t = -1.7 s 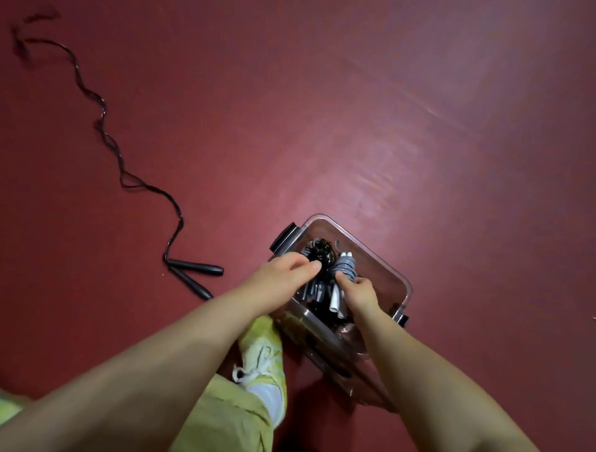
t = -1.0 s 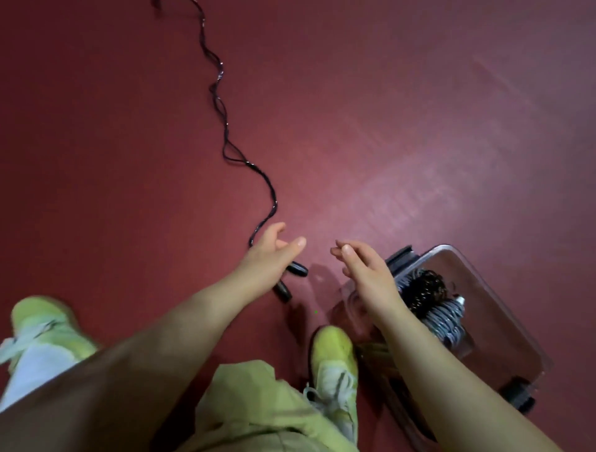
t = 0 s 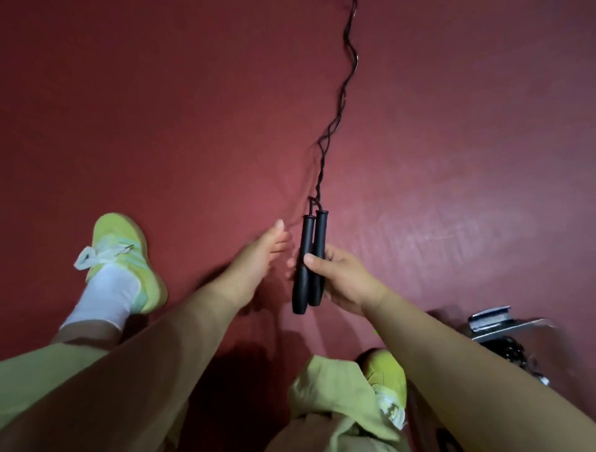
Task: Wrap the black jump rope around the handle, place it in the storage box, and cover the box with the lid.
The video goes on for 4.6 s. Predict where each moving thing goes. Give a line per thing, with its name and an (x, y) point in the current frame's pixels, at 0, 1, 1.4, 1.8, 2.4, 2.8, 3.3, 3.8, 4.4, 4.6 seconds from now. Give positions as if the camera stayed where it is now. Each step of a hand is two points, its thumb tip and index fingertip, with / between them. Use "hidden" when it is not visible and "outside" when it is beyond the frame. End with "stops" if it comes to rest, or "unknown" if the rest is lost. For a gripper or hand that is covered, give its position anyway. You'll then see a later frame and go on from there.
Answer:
black jump rope: (311, 253) hidden outside outside (81, 388) outside outside (50, 333) (63, 306) (70, 297)

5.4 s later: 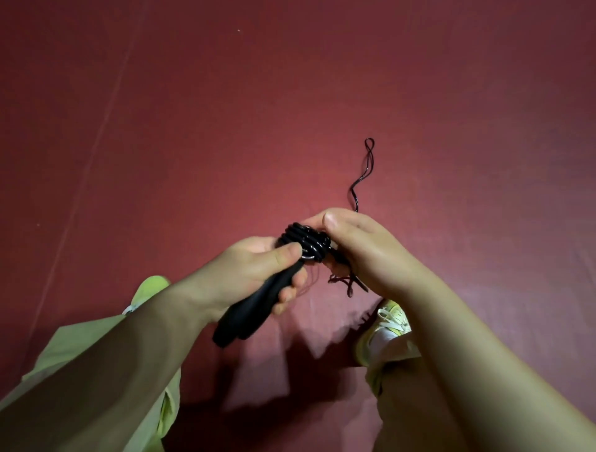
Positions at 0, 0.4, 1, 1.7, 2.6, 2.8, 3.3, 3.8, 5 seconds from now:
black jump rope: (280, 272) (281, 252) (291, 250) (316, 257) (299, 248) (298, 246) (295, 264) (302, 264) (291, 247)
left hand: (312, 249)/(308, 261) (285, 215)/(310, 259) (299, 261)/(275, 266) (312, 241)/(349, 306) (307, 246)/(298, 280) (304, 249)/(287, 276) (302, 272)/(272, 268) (308, 242)/(326, 299) (286, 249)/(270, 270)
right hand: (314, 217)/(293, 233) (315, 225)/(305, 228) (307, 220)/(301, 250) (327, 224)/(294, 231) (317, 227)/(331, 267) (318, 229)/(325, 270) (308, 227)/(309, 276) (325, 230)/(324, 249) (308, 227)/(297, 277)

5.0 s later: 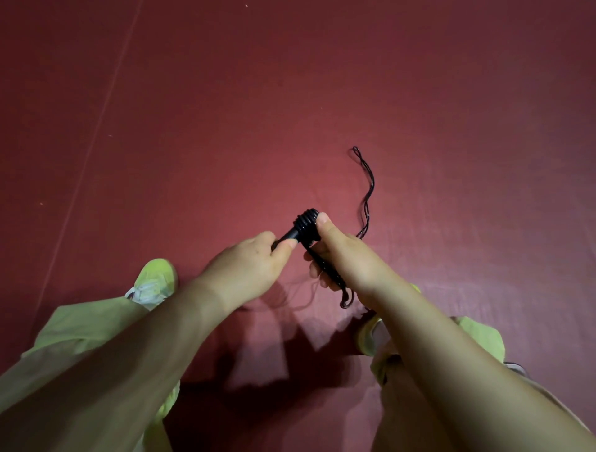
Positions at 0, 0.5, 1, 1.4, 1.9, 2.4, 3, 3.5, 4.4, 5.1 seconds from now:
black jump rope: (296, 233) (303, 241) (308, 240) (306, 237) (306, 227) (303, 246) (310, 243) (308, 241) (301, 231) (315, 239)
left hand: (291, 235)/(274, 256) (313, 261)/(298, 239) (299, 214)/(319, 278) (297, 218)/(304, 268) (294, 227)/(276, 255) (317, 266)/(290, 261) (298, 217)/(323, 281) (303, 228)/(294, 273) (297, 236)/(274, 248) (321, 260)/(289, 261)
right hand: (315, 212)/(302, 264) (315, 221)/(311, 247) (321, 214)/(320, 237) (316, 221)/(320, 251) (310, 218)/(309, 259) (314, 218)/(317, 245) (334, 191)/(318, 241) (328, 208)/(314, 256) (309, 221)/(309, 256) (322, 216)/(336, 245)

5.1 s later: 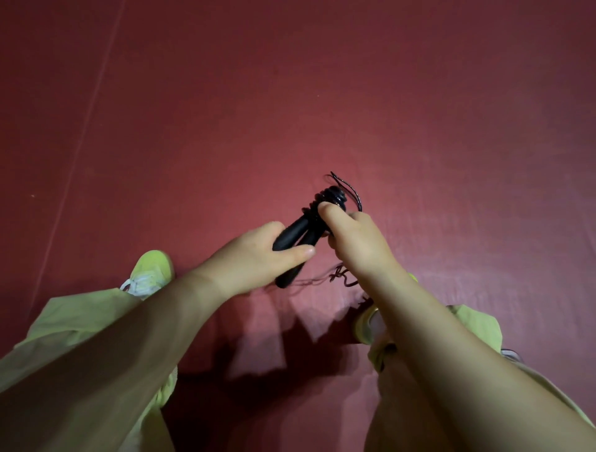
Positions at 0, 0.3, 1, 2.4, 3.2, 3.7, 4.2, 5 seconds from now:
black jump rope: (310, 226) (315, 227) (312, 218) (317, 216) (325, 229) (325, 227) (312, 224) (318, 223)
left hand: (316, 248)/(285, 249) (303, 215)/(334, 271) (313, 230)/(283, 254) (298, 201)/(316, 258) (321, 238)/(326, 271) (317, 239)/(329, 269) (317, 230)/(320, 254) (310, 212)/(324, 263)
right hand: (317, 203)/(332, 232) (329, 191)/(336, 227) (318, 186)/(318, 238) (316, 182)/(335, 227) (318, 200)/(315, 229) (325, 198)/(299, 237) (315, 189)/(321, 237) (333, 186)/(328, 237)

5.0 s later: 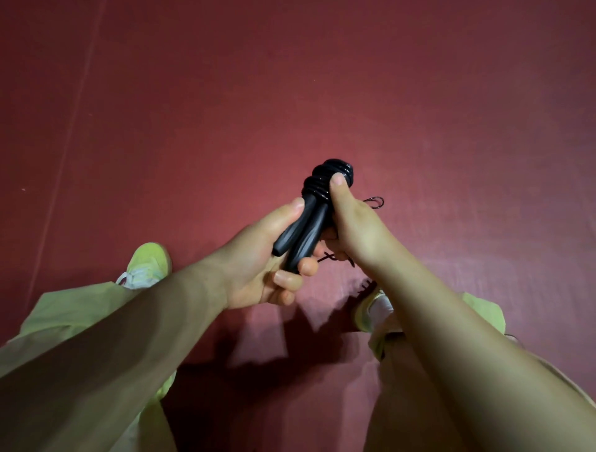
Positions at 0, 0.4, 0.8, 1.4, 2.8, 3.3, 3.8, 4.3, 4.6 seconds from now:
left hand: (306, 198)/(321, 251) (314, 242)/(278, 255) (307, 214)/(332, 269) (293, 188)/(325, 251) (302, 228)/(322, 251) (321, 236)/(321, 239) (301, 191)/(321, 256) (320, 227)/(288, 247) (335, 239)/(345, 274)
right hand: (329, 171)/(325, 224) (302, 181)/(320, 232) (318, 190)/(308, 215) (327, 164)/(323, 228) (321, 175)/(306, 216) (303, 181)/(317, 218) (310, 171)/(311, 231) (301, 185)/(324, 227) (309, 202)/(316, 228)

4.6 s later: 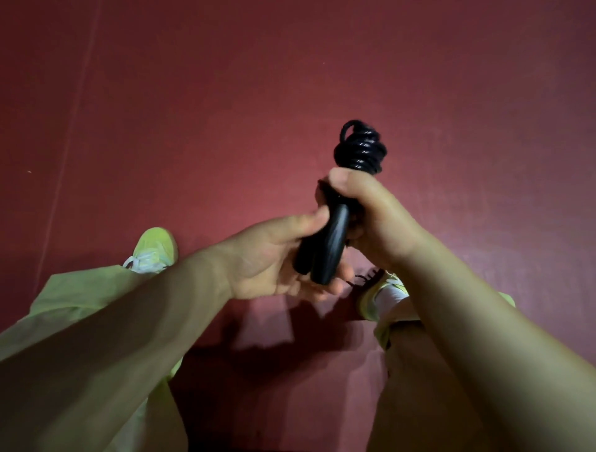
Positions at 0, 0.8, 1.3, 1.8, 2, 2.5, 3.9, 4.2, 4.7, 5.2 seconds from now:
black jump rope: (340, 198) (337, 196) (337, 191) (324, 197) (314, 188) (315, 186) (335, 192) (341, 186) (325, 193) (338, 192)
left hand: (351, 222)/(359, 259) (349, 237)/(328, 243) (314, 170)/(352, 247) (310, 177)/(327, 244) (297, 165)/(327, 227) (300, 165)/(319, 229) (350, 236)/(328, 245) (300, 167)/(364, 250) (301, 174)/(323, 245) (331, 199)/(316, 230)
right hand: (325, 184)/(330, 211) (321, 163)/(335, 212) (334, 152)/(328, 214) (325, 160)/(338, 222) (316, 166)/(321, 226) (317, 169)/(318, 224) (324, 163)/(324, 208) (341, 155)/(321, 214) (324, 163)/(318, 216) (318, 164)/(342, 208)

